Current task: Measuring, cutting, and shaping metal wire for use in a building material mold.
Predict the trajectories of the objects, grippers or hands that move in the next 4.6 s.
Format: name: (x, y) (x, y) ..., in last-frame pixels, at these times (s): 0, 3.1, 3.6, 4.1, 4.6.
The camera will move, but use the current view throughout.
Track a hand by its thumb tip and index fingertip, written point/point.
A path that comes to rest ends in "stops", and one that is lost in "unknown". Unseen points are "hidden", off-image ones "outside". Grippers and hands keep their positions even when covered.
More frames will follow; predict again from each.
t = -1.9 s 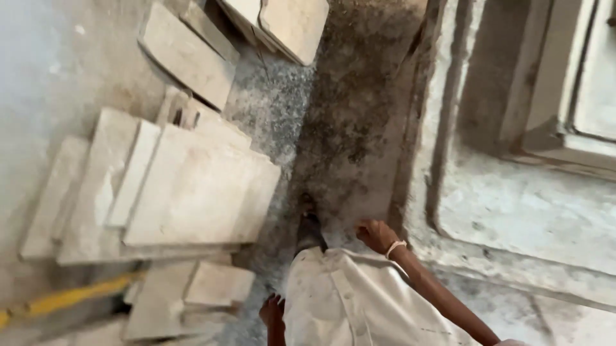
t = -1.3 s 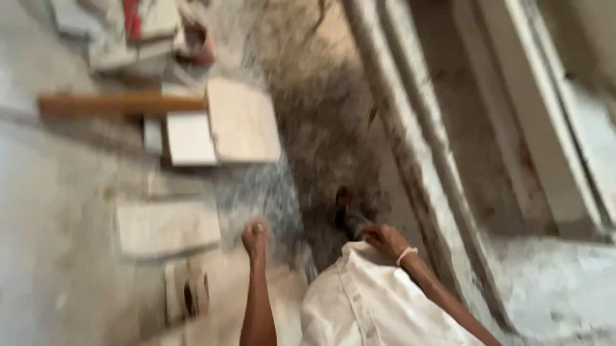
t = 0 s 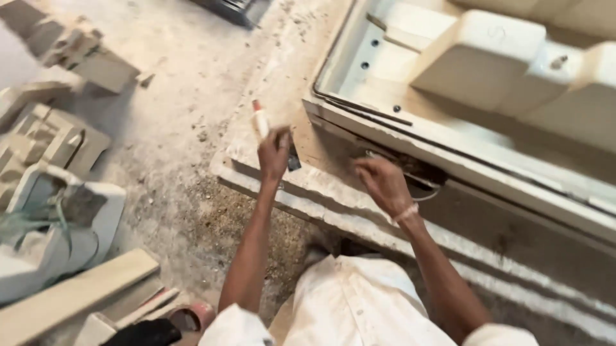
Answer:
bent dark metal rod: (316, 92) (323, 104) (317, 98) (312, 114) (318, 82)
right hand: (359, 172)/(356, 164) (364, 132)/(373, 116) (377, 124)/(374, 114) (369, 157)/(367, 147) (342, 293)/(338, 297)

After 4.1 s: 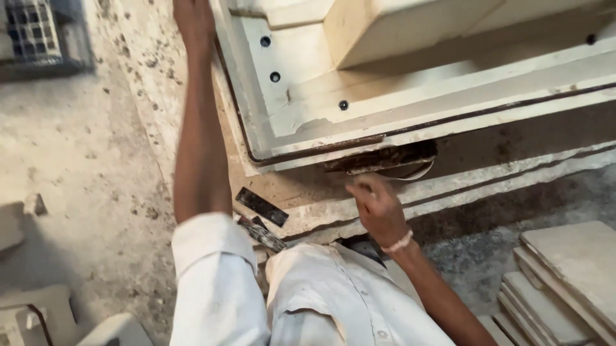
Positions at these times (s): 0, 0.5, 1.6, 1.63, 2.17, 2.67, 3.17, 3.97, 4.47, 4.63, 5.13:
left hand: outside (380, 247)/(405, 239) outside outside outside outside outside unknown
right hand: (358, 194)/(350, 187) (387, 267)/(385, 269) (534, 260)/(526, 257) (552, 260)/(544, 256) outside outside outside outside outside outside outside

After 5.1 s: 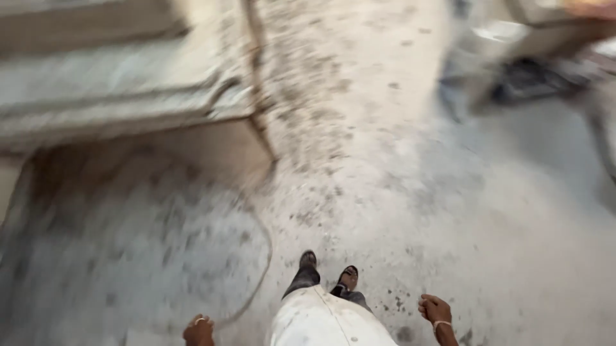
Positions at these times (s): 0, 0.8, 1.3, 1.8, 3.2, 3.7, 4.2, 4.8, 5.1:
left hand: (199, 313)/(203, 313) (130, 315)/(134, 320) (119, 303)/(124, 302) (70, 304)/(77, 303) outside outside outside outside outside
right hand: (424, 298)/(420, 297) (277, 231)/(276, 232) (182, 188)/(183, 194) (77, 191)/(79, 193) unknown

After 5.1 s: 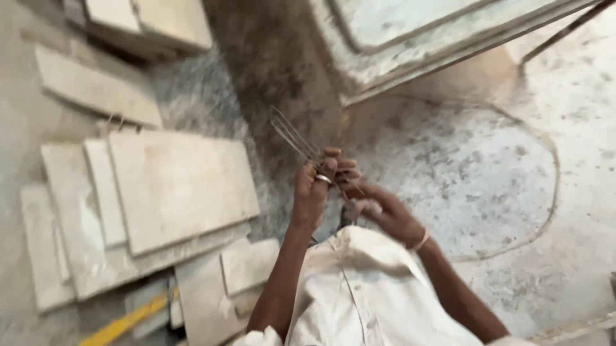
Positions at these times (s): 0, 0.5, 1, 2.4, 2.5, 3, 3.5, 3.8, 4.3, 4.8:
coil of thin metal wire: (310, 156) (398, 101) (571, 138) (510, 104) (511, 113) (511, 109) (512, 110) (508, 113) (532, 113) (530, 98)
left hand: (331, 162)/(339, 153) (440, 105)/(448, 100) (411, 90)/(417, 88) (528, 97)/(542, 98) (535, 100)/(541, 100) (529, 103)/(534, 96) (535, 78)/(541, 79) (552, 75)/(558, 75) (545, 91)/(561, 88) (545, 82)/(556, 88)
right hand: (359, 202)/(349, 185) (426, 152)/(415, 147) outside/(604, 184) (529, 139)/(506, 131) (536, 142)/(513, 135) (540, 138)/(533, 134) (528, 131)/(527, 127) (516, 140)/(513, 134) (554, 138)/(519, 119) (509, 141)/(502, 131)

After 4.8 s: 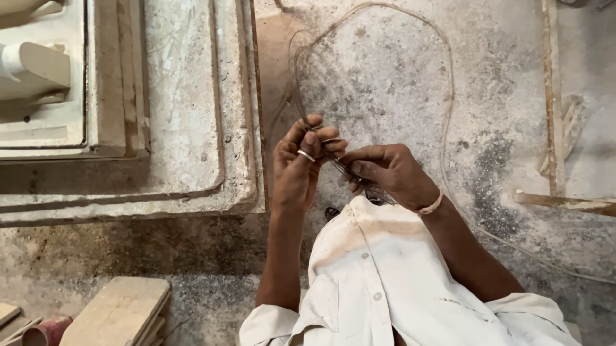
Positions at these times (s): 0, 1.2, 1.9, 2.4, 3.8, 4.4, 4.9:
coil of thin metal wire: (322, 139) (319, 150) (341, 141) (335, 137) (419, 78) (402, 11) outside
left hand: (313, 134)/(321, 120) (319, 139)/(319, 142) (337, 143)/(333, 112) (325, 140)/(321, 114) (353, 146)/(366, 133) (353, 83)/(362, 71) outside
right hand: (356, 165)/(343, 159) (352, 167)/(352, 162) (342, 190)/(344, 169) (361, 152)/(356, 139) (402, 91)/(395, 109) (393, 11)/(385, 27) outside

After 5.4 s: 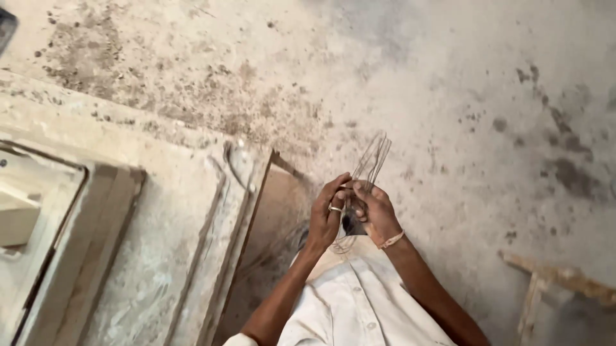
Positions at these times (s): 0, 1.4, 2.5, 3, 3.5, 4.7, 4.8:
coil of thin metal wire: (364, 183) outside outside outside outside outside outside
left hand: (340, 190)/(345, 172) outside outside outside outside outside outside
right hand: (360, 182)/(349, 185) outside outside outside unknown

